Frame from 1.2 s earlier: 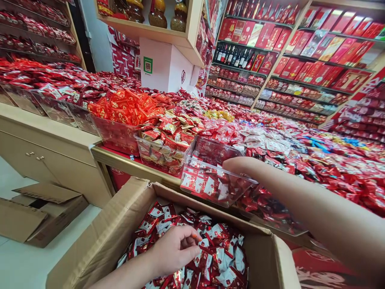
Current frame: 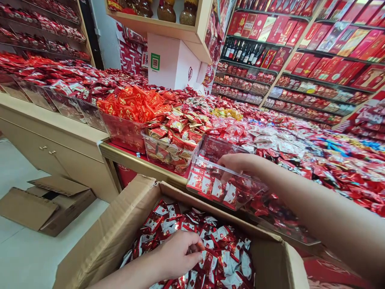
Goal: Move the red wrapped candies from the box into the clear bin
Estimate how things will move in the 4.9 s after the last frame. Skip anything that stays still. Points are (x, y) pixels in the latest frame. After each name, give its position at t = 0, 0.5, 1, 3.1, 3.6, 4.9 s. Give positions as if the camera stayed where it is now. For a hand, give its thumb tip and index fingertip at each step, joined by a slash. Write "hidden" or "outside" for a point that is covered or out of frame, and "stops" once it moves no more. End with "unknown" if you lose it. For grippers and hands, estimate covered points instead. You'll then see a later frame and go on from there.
red and white wrapped candy: hidden hidden hidden outside (212, 248) (222, 230)
left hand: (199, 256)/(203, 257) (197, 259)/(200, 260) (193, 264)/(197, 261) outside/(183, 284) (212, 247)/(208, 231) (212, 240)/(212, 234)
right hand: (224, 185)/(221, 178) (220, 184)/(218, 179) (216, 186)/(216, 184) outside/(200, 263) (219, 241)/(219, 249) (237, 238)/(228, 229)

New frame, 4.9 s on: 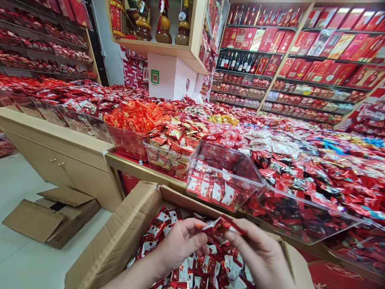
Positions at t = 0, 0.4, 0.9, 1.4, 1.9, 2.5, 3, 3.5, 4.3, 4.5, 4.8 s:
red and white wrapped candy: (219, 229) (225, 151) hidden hidden hidden hidden hidden hidden hidden hidden hidden
left hand: (210, 238)/(211, 235) (198, 288)/(205, 281) outside outside outside outside outside outside (180, 283)/(190, 256) outside/(189, 266) (205, 243)/(203, 228)
right hand: (231, 234)/(224, 227) (223, 148)/(226, 147) unknown

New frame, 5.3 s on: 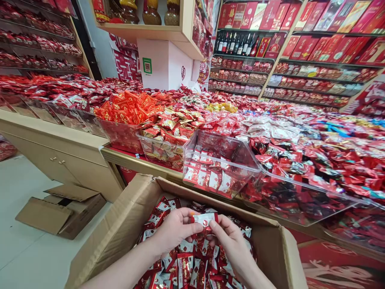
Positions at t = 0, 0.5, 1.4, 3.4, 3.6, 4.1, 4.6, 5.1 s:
left hand: (204, 226)/(202, 219) (199, 216)/(195, 221) (205, 228)/(201, 221) (201, 262)/(209, 259) (200, 265)/(208, 262) (183, 288)/(193, 276) (182, 274)/(190, 267) outside/(178, 279)
right hand: (212, 222)/(209, 226) (214, 220)/(214, 229) (210, 233)/(212, 225) (211, 157)/(212, 155) (215, 166)/(212, 158) (212, 141)/(214, 137) (203, 285)/(196, 272) outside

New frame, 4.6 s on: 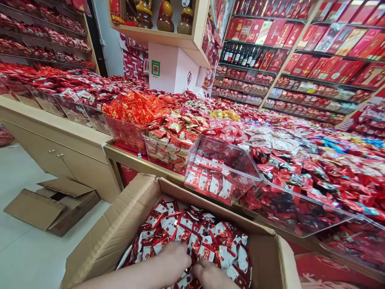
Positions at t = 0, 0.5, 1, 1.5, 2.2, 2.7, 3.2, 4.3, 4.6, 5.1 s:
red and white wrapped candy: hidden hidden (196, 224) (200, 228) (203, 227) (203, 237) (203, 224) (205, 144) (205, 147) hidden
left hand: (176, 279)/(185, 273) outside/(172, 284) (197, 233)/(197, 230) (202, 232)/(202, 229) (206, 226)/(204, 225) (201, 229)/(203, 223) (202, 230)/(201, 214) (198, 244)/(201, 242) (199, 255)/(205, 253) (173, 288)/(185, 269)
right hand: outside/(190, 278) outside (209, 238)/(204, 233) (209, 228)/(206, 227) (214, 224)/(210, 225) (217, 237)/(212, 235) (213, 228)/(213, 234) (202, 153)/(203, 155) (202, 152)/(204, 152) (199, 148)/(203, 148)

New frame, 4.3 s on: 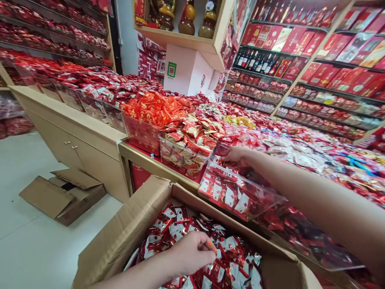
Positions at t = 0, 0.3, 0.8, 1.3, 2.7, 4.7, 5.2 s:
left hand: (214, 258)/(216, 256) (214, 270)/(219, 268) outside/(195, 281) outside/(197, 284) (215, 236)/(210, 243) (212, 256)/(210, 254) (205, 267)/(206, 263)
right hand: (219, 159)/(218, 161) (218, 158)/(219, 157) (218, 154)/(221, 154) outside (230, 237)/(224, 240) (241, 170)/(243, 175) unknown

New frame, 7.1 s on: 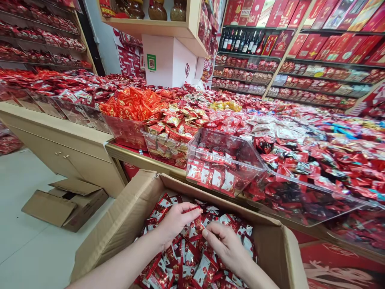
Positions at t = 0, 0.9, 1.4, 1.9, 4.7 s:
red and white wrapped candy: (198, 224) (195, 228) (199, 226) (202, 225) (203, 137)
left hand: (202, 211)/(203, 216) (204, 228)/(197, 206) (207, 238)/(203, 219) (206, 231)/(205, 218) (173, 267)/(174, 253)
right hand: (205, 229)/(212, 244) (202, 234)/(203, 231) (202, 231)/(203, 227) (207, 227)/(209, 231) (201, 143)/(208, 144)

